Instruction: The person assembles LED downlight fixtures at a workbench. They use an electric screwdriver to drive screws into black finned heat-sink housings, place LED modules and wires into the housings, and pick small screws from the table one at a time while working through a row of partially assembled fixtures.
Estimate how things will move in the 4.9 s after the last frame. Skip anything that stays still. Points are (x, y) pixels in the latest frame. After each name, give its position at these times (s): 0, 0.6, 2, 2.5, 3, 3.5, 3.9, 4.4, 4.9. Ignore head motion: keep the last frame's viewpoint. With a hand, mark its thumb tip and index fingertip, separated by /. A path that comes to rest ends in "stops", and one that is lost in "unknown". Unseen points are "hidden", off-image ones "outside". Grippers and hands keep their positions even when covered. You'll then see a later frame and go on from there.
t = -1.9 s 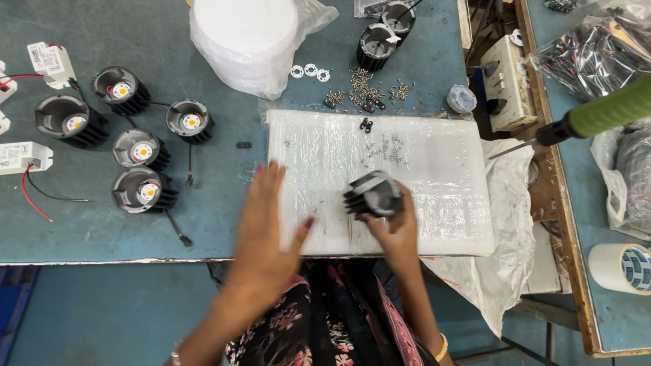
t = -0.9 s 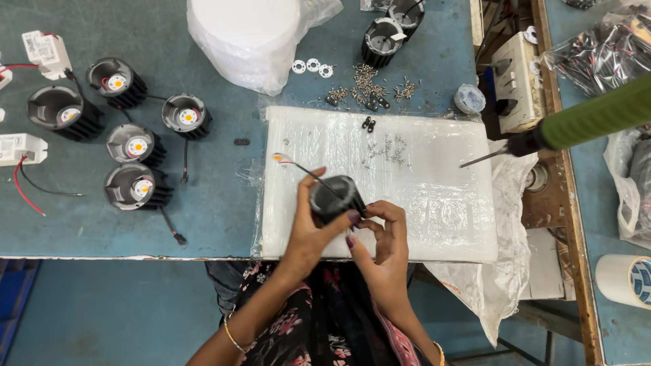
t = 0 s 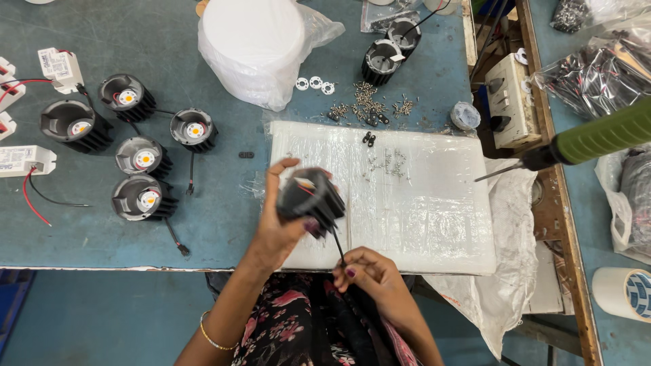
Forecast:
black finned heat-sink housing: (310, 200) (357, 250) (361, 231) (350, 221) (350, 224) stops
LED chip with black wire: (304, 186) hidden hidden hidden (365, 203) (361, 212) stops
white round LED holder ring: (329, 88) (329, 88) (329, 88) (329, 88) (329, 88) (329, 88) (329, 88) (330, 90) (363, 153)
left hand: (316, 225)/(298, 161) (364, 285)/(358, 212) (352, 259)/(374, 196) (361, 229)/(361, 185) (355, 213)/(350, 191) (346, 221)/(352, 216) (354, 222)/(356, 221) (354, 216)/(358, 218) (353, 218)/(358, 216)
right hand: (354, 264)/(346, 260) (361, 264)/(365, 244) (380, 240)/(375, 216) (365, 209)/(372, 207) (370, 212)/(371, 195) (373, 218)/(365, 215) (369, 198)/(358, 194) (334, 98)/(329, 84) (372, 146)/(365, 143)

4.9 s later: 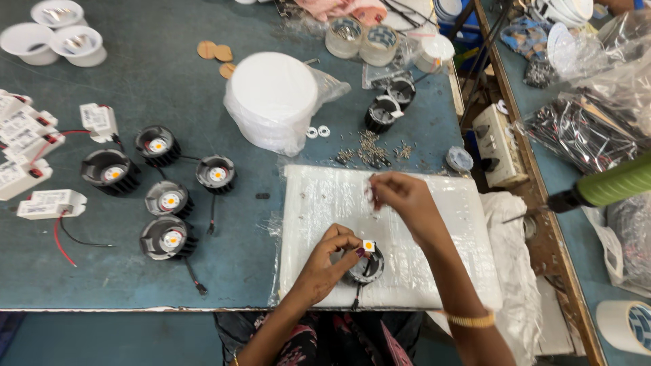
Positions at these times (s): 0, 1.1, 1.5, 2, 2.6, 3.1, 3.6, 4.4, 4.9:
LED chip with black wire: (369, 246) (382, 262) (378, 263) (377, 266) (375, 263) (372, 264) (372, 263) (366, 263) (362, 262)
white round LED holder ring: (370, 193) (388, 262) (382, 263) (381, 267) (378, 264) (375, 263) (377, 261) (371, 260) (369, 260)
left hand: (361, 255)/(366, 254) (374, 276)/(373, 264) (372, 271)/(370, 262) (368, 270)/(366, 264) (362, 270)/(361, 265) (367, 268)/(366, 264) (370, 267)/(365, 263) (364, 267)/(359, 263) (354, 267)/(356, 262)
right hand: (376, 187)/(369, 184) (389, 261)/(388, 263) (388, 265)/(385, 259) (388, 271)/(384, 264) (383, 270)/(385, 264) (379, 272)/(382, 265) (380, 270)/(376, 257) (370, 266)/(368, 259) (418, 211)/(429, 185)

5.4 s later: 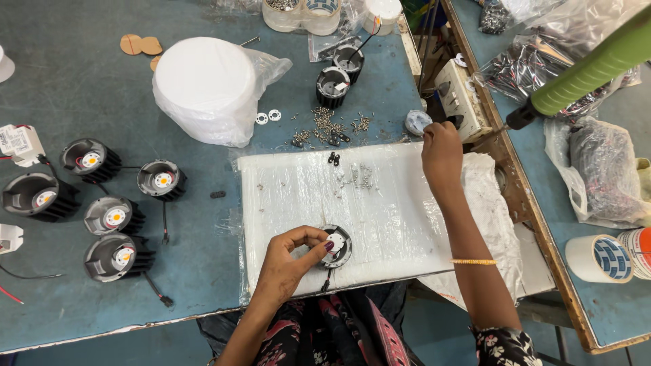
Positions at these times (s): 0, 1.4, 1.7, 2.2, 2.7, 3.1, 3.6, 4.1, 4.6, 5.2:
LED chip with black wire: (335, 242) (332, 240) (333, 239) (333, 239) (333, 237) (335, 234) (334, 233) (336, 234) (342, 231) (346, 231)
white round LED holder ring: (335, 242) (332, 240) (333, 239) (333, 239) (333, 237) (335, 234) (334, 233) (336, 234) (342, 231) (346, 231)
thin paste applicator stick: hidden hidden (431, 118) (431, 125) (440, 122) (438, 124) (441, 121) (508, 149) (440, 217) (362, 233)
right hand: (427, 133)/(429, 126) (429, 120)/(424, 119) (439, 116)/(436, 116) (441, 124)/(439, 126) (454, 121)/(452, 120) (452, 127)/(448, 124) (454, 130)/(452, 126) (512, 161)/(510, 154) (466, 228)/(461, 219) (379, 241)/(376, 235)

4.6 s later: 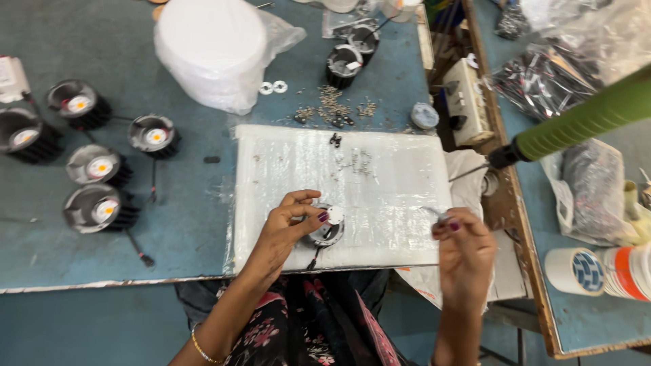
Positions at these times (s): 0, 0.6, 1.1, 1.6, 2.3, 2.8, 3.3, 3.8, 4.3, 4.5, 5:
thin paste applicator stick: (432, 212) (353, 219) (347, 223) (348, 224) (352, 223) (349, 227) hidden hidden hidden hidden hidden
right hand: (456, 225)/(452, 216) (369, 229)/(367, 222) (356, 236)/(358, 233) (363, 240)/(360, 232) (365, 233)/(364, 228) (359, 243)/(357, 236) (390, 211)/(393, 213) (443, 125)/(442, 120) (391, 173)/(389, 162) (348, 221)/(353, 208) (345, 224)/(348, 216)

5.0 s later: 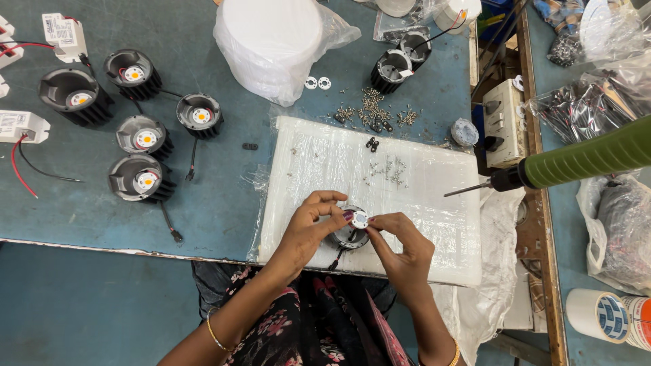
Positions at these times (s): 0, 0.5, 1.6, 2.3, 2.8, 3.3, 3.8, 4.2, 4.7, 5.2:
black finned heat-sink housing: (350, 230) (350, 230) (350, 230) (361, 234) (347, 234) (345, 238) (345, 239) (345, 237) (349, 237) (334, 222)
LED chip with black wire: (359, 219) (364, 220) (364, 216) (377, 231) (347, 233) (345, 236) hidden hidden hidden (334, 225)
white round LED holder ring: (359, 219) (364, 220) (364, 216) (377, 231) (347, 233) (345, 236) hidden hidden hidden (334, 225)
left hand: (348, 218)/(348, 225) (353, 232)/(350, 220) (353, 226)/(348, 219) (356, 259)/(349, 206) (356, 256)/(329, 217) (360, 260)/(327, 226) (354, 265)/(345, 233) (343, 265)/(355, 229) (346, 267)/(355, 220) (338, 253)/(322, 189)
right hand: (368, 229)/(373, 222) (373, 229)/(376, 220) (372, 218)/(373, 215) (388, 234)/(387, 228) (355, 229)/(357, 221) (353, 226)/(351, 229) (351, 229)/(349, 230) (355, 232)/(346, 226) (382, 231)/(376, 222) (348, 272)/(344, 249)

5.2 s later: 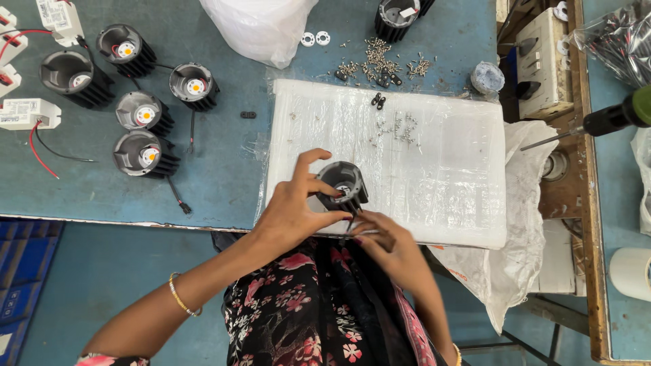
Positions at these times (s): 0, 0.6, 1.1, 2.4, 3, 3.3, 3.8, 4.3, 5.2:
black finned heat-sink housing: (341, 187) (349, 235) (355, 227) (356, 231) (354, 231) (354, 232) (355, 227) (358, 225) (351, 225)
LED chip with black wire: (343, 191) (350, 235) (353, 229) (351, 224) (350, 226) (351, 226) (351, 224) (355, 220) (349, 219)
white round LED holder ring: (343, 191) (350, 235) (353, 229) (351, 224) (350, 226) (351, 226) (351, 224) (355, 220) (349, 219)
left hand: (348, 220)/(328, 155) (338, 268)/(348, 221) (347, 253)/(360, 218) (345, 251)/(369, 230) (345, 256)/(373, 231) (343, 254)/(371, 230) (347, 252)/(369, 229) (350, 252)/(374, 224) (342, 254)/(370, 218)
right hand: (363, 239)/(359, 216) (356, 261)/(353, 264) (366, 254)/(380, 221) (360, 256)/(373, 213) (360, 255)/(367, 215) (361, 254)/(368, 214) (395, 127)/(392, 120) (366, 69)/(365, 64) (471, 154)/(468, 150)

